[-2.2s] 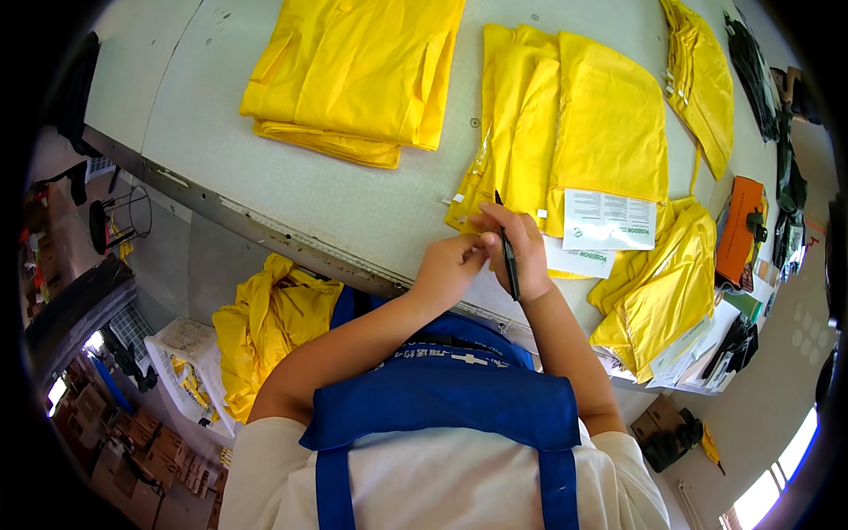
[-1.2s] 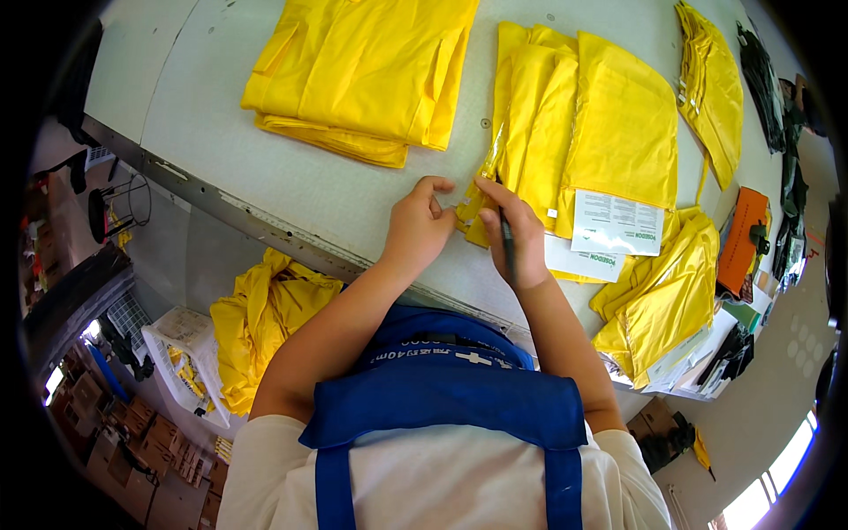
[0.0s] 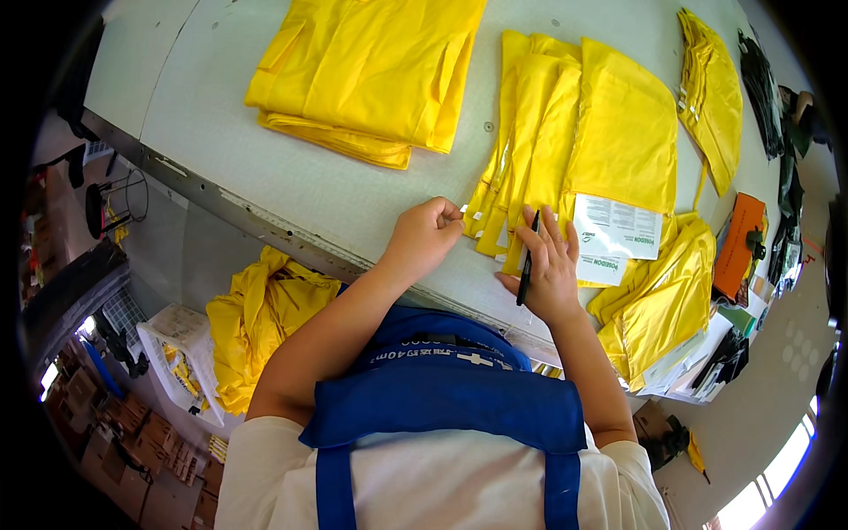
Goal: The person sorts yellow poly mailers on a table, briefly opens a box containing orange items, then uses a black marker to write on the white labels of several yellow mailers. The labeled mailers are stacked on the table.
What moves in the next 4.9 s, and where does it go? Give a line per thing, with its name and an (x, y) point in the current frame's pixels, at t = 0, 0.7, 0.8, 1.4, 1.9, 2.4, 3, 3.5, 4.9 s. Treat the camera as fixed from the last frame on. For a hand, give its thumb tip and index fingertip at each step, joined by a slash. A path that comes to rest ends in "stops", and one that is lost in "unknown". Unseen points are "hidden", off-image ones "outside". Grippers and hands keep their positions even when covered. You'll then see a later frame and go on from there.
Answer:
black marker pen: (527, 261) (562, 249) (559, 244) (537, 233) (554, 248) (598, 237) (570, 244) (583, 233) (642, 343)
small stack of yellow mailers: (583, 156) (596, 144) (596, 146) (596, 145) (596, 145) (599, 143) (601, 143) (603, 132) (620, 104)
left hand: (459, 226)/(457, 221) (476, 218)/(471, 195) (471, 220)/(468, 198) (482, 203)/(479, 201) (482, 202)/(479, 205) (479, 202)/(476, 203) (501, 192)/(492, 184) (519, 177)/(515, 170) (579, 237)/(596, 209)
right hand: (505, 265)/(524, 229) (552, 237)/(558, 216) (543, 240)/(551, 212) (514, 217)/(516, 211) (526, 221)/(535, 206) (592, 216)/(595, 205) (550, 247)/(568, 218) (567, 234)/(581, 207) (633, 337)/(653, 343)

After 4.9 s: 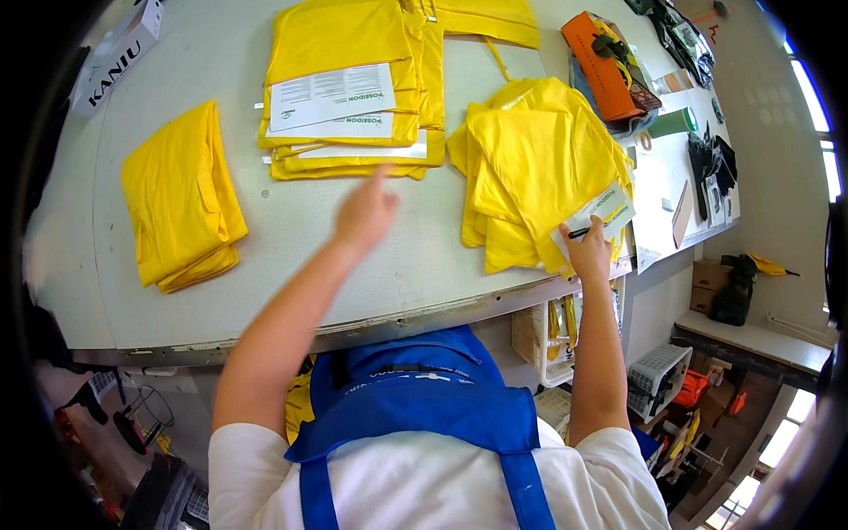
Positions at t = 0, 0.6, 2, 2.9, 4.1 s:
black marker pen: (583, 231) (609, 170) (527, 243) (560, 220) (567, 228)
yellow mailers with white labels: (554, 170) (552, 157) (541, 163) (558, 151) (558, 145)
left hand: (400, 200)/(396, 169) (482, 186)/(469, 187) (478, 249)/(485, 247) (482, 228)/(474, 225) (505, 232)/(508, 236)
right hand: (566, 232)/(597, 221) (591, 168)/(613, 156) (507, 247)/(513, 241) (539, 221)/(539, 212) (557, 238)/(552, 217)

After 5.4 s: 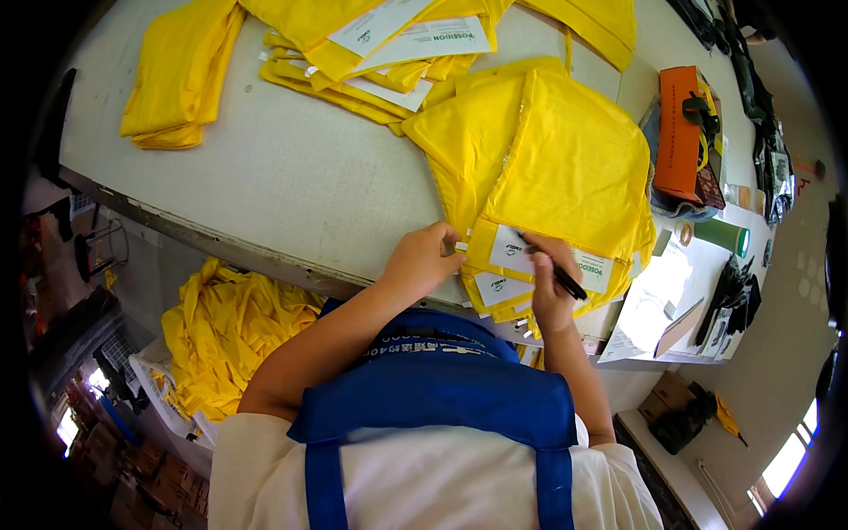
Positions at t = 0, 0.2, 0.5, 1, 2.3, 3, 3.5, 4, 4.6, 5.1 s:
black marker pen: (555, 269) (506, 267) (504, 268) (552, 264) (550, 279) (572, 271) (572, 243) (577, 254) (544, 283) (480, 271)
yellow mailers with white labels: (567, 183) (567, 183) (567, 183) (569, 183) (598, 184) (595, 182) (491, 52) (383, 43) stops
yellow mailers with white labels: hidden hidden hidden hidden hidden hidden (505, 215) (505, 215) (518, 184) (524, 184)
left hand: (462, 254)/(453, 240) (458, 247)/(453, 248) (455, 245)/(452, 249) (484, 235)/(470, 223) (505, 257)/(501, 257) (543, 235)/(539, 235) (387, 2)/outside (277, 51)/(267, 40) (454, 262)/(452, 253) (431, 254)/(439, 255)
right hand: (525, 256)/(528, 240) (485, 259)/(491, 253) (482, 259)/(489, 252) (535, 251)/(538, 232) (529, 272)/(536, 267) (562, 260)/(561, 238) (553, 246)/(573, 219) (558, 261)/(586, 237) (522, 266)/(521, 252) (457, 261)/(462, 254)

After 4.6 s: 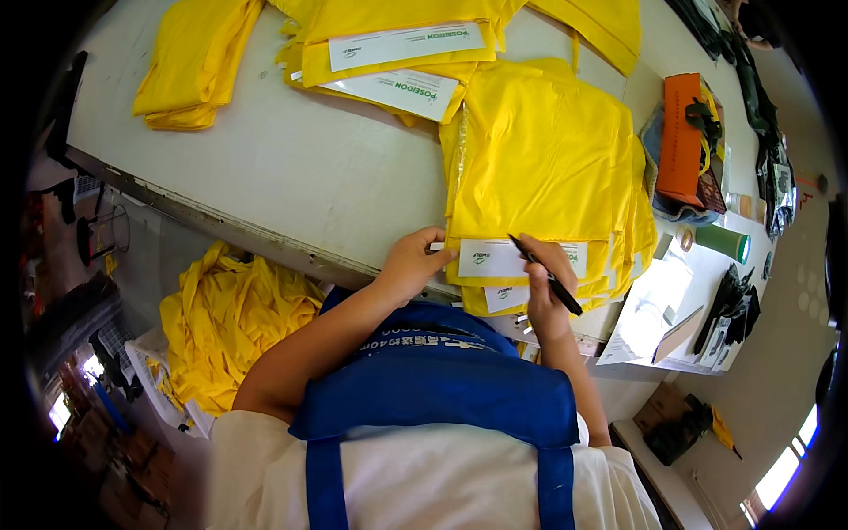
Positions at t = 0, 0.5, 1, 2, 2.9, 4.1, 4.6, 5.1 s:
black marker pen: (546, 276) (483, 262) (491, 289) (484, 290) (610, 279) (516, 274) (532, 277) (562, 263)
yellow mailers with white labels: (523, 179) (529, 178) (529, 178) (529, 178) (608, 113) (422, 55) stops
left hand: (457, 254)/(456, 245) (435, 244)/(443, 247) (434, 258)/(446, 257) (440, 265)/(446, 260) (521, 88)/(529, 75) (473, 253)/(466, 248) (480, 251)/(477, 247) (477, 206)/(469, 191)
right hand: (525, 258)/(524, 244) (461, 252)/(466, 245) (466, 277)/(470, 271) (460, 279)/(466, 273) (591, 264)/(622, 240) (501, 261)/(508, 260) (516, 260)/(521, 254) (548, 254)/(558, 236)

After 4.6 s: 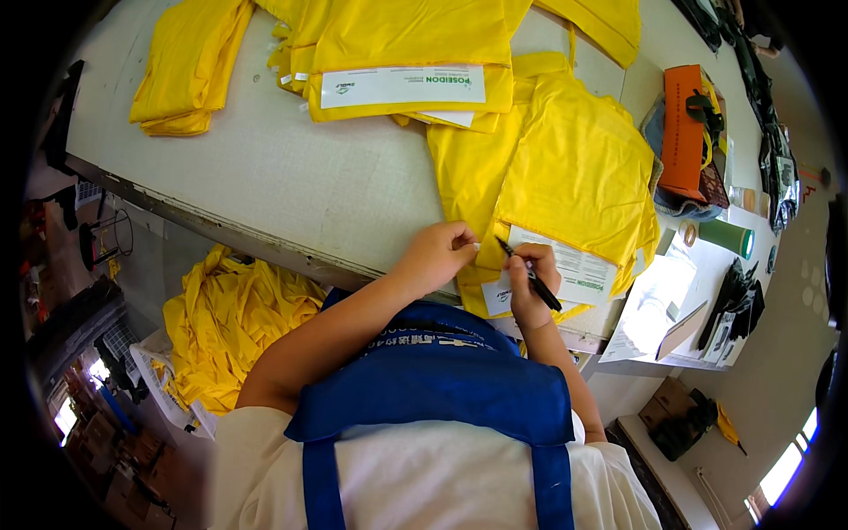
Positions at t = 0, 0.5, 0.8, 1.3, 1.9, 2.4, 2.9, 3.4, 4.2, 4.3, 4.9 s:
black marker pen: (530, 276) (561, 261) (578, 253) (587, 294) (514, 307) (565, 268) (603, 308) (582, 240) (519, 292) (518, 292) (538, 291)
yellow mailers with white labels: (578, 185) (583, 185) (591, 185) (609, 183) (610, 182) (605, 187) (589, 183) (422, 40) (415, 51) stops
left hand: (478, 250)/(475, 245) (474, 204)/(465, 189) (487, 189)/(481, 177) (476, 276)/(478, 280) (474, 281)/(482, 278) (498, 251)/(503, 245) (532, 230)/(535, 194) (320, 6)/outside (474, 254)/(476, 258) (473, 254)/(476, 259) (483, 247)/(488, 260)
right hand: (514, 258)/(519, 252) (547, 252)/(557, 234) (566, 245)/(576, 227) (561, 265)/(564, 255) (489, 296)/(495, 291) (549, 258)/(564, 237) (594, 291)/(606, 269) (564, 238)/(591, 213) (500, 281)/(505, 271) (499, 281)/(504, 271) (525, 275)/(525, 258)

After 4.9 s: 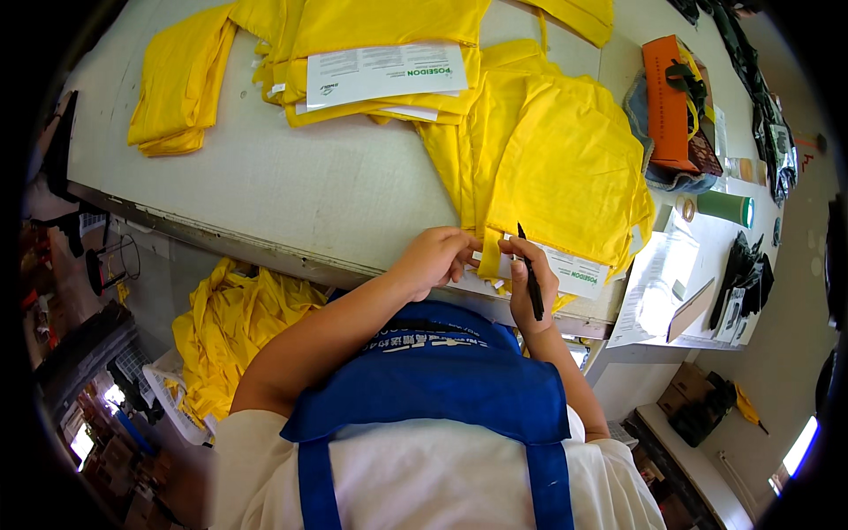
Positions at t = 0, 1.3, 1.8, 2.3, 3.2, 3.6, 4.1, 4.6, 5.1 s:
black marker pen: (530, 274) (516, 286) (564, 277) (561, 238) (507, 272) (512, 286) (500, 287) (518, 277) (582, 280)
yellow mailers with white labels: (563, 183) (565, 184) (564, 185) (417, 33) stops
yellow mailers with white labels: hidden hidden hidden (546, 184) (546, 184) (546, 184) (546, 184) (550, 178) (596, 118)
left hand: (471, 235)/(479, 249) (470, 260)/(473, 265) (500, 226)/(501, 222) (327, 25)/(313, 9) (467, 243)/(465, 250) (461, 254)/(463, 256) (460, 261)/(462, 261) (481, 239)/(481, 240) (530, 138)/(537, 125)
right hand: (514, 259)/(514, 242) (494, 273)/(499, 266) (556, 263)/(557, 236) (541, 238)/(568, 208) (487, 259)/(492, 253) (490, 272)/(493, 266) (480, 274)/(484, 269) (504, 280)/(513, 251) (556, 260)/(585, 247)

